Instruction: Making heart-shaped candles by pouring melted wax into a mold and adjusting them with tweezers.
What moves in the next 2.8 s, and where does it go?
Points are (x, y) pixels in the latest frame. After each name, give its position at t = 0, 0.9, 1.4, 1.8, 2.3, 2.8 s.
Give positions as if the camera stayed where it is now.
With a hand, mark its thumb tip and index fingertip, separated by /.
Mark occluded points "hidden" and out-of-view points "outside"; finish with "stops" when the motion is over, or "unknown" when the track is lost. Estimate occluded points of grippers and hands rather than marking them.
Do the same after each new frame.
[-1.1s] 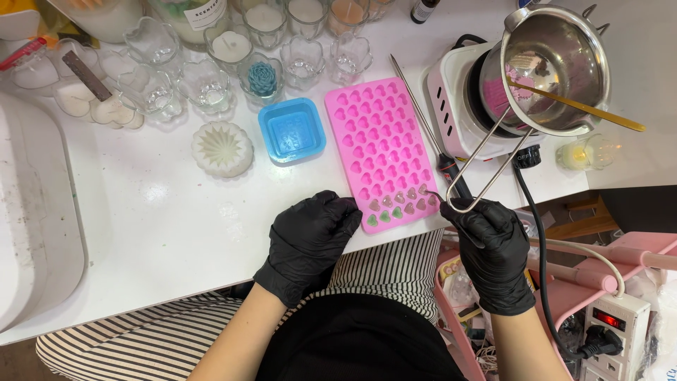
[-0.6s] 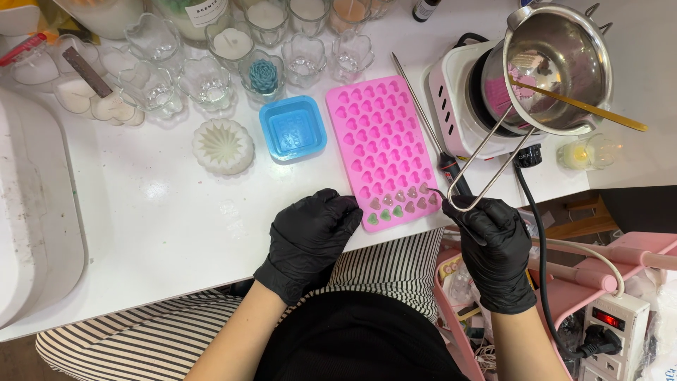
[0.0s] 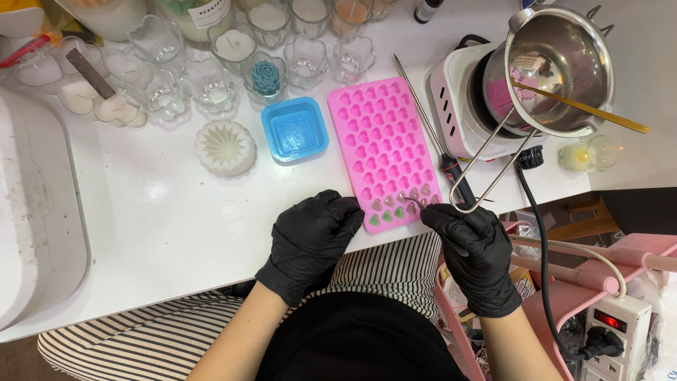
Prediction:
curved metal tweezers: (438, 218) (450, 219) (465, 201) (440, 208) (353, 237) (282, 233)
white tissue with green stains: hidden hidden outside outside outside (131, 263)
left hand: (358, 216)/(356, 209) (359, 217)/(357, 209) (337, 207)/(338, 195) (175, 238)/(142, 212) (45, 234)/(14, 246) (199, 284)/(180, 254)
right hand: (440, 227)/(429, 210) (467, 229)/(469, 215) (464, 204)/(458, 195) (433, 212)/(427, 204) (337, 253)/(326, 235) (260, 247)/(256, 213)

